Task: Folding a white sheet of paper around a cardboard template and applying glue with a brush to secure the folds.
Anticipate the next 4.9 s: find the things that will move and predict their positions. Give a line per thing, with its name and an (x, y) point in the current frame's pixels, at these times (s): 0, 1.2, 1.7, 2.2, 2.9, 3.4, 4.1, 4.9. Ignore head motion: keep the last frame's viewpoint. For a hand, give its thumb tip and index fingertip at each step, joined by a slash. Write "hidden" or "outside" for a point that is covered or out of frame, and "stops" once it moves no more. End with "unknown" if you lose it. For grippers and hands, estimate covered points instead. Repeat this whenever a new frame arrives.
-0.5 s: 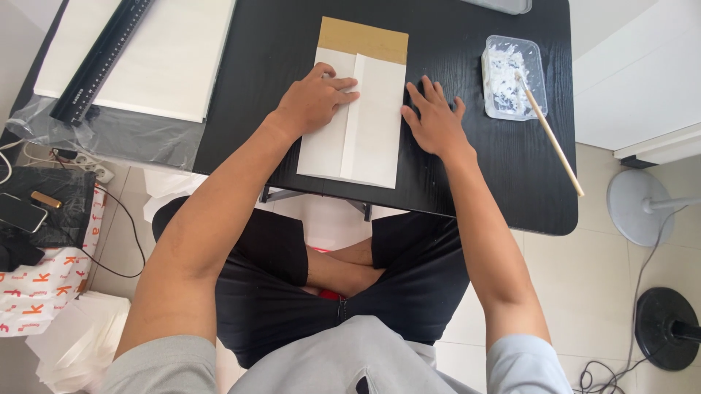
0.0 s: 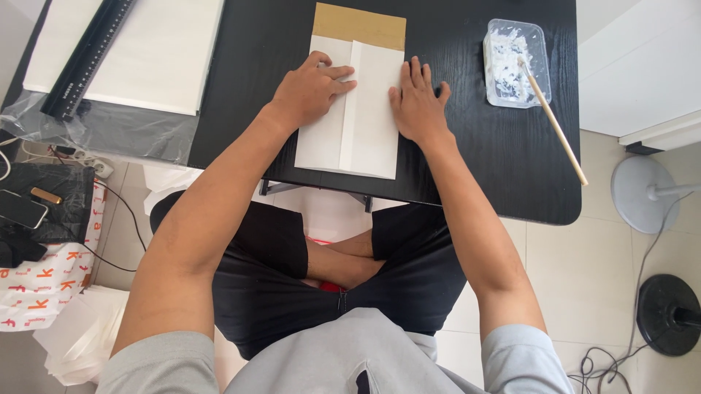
white sheet of paper: (350, 109) (349, 112) (354, 113) (340, 116) (367, 116) stops
brown cardboard template: (359, 31) (326, 33) (324, 34) (307, 39) (330, 69) stops
wooden-handled glue brush: (553, 121) (553, 121) (553, 121) (553, 121) (553, 121) (553, 121) (620, 52) (599, 65)
left hand: (341, 89)/(355, 85) (335, 99)/(348, 87) (332, 101)/(346, 89) (317, 111)/(328, 98) (309, 107)/(320, 67) (308, 106)/(330, 96) (317, 102)/(345, 100) (322, 90)/(337, 100)
right hand: (394, 86)/(407, 64) (388, 125)/(413, 104) (397, 167)/(427, 143) (391, 179)/(398, 150) (422, 150)/(428, 155) (526, 139)/(561, 137) (614, 57)/(601, 55) (589, 75)/(578, 69)

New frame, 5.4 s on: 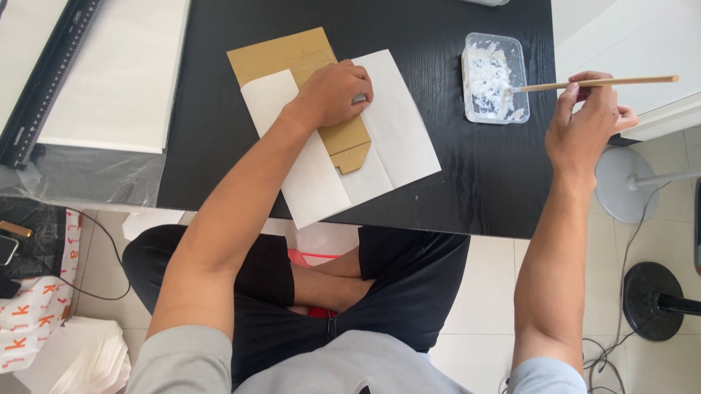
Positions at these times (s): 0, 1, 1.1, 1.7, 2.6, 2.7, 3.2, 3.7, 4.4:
wooden-handled glue brush: (594, 83) (581, 72) (585, 75) (592, 75) (576, 83) (590, 81) (593, 87) (597, 93) (601, 91)
clear plastic glue tub: (495, 78) (500, 68) (498, 70) (498, 70) (503, 66) stops
right hand: (582, 91)/(569, 87) (575, 81)/(565, 76) (576, 81)/(565, 78) (584, 86)/(570, 82) (574, 90)/(563, 81) (584, 89)/(573, 80) (586, 93)/(576, 85) (595, 92)/(586, 93) (619, 98)/(609, 91)

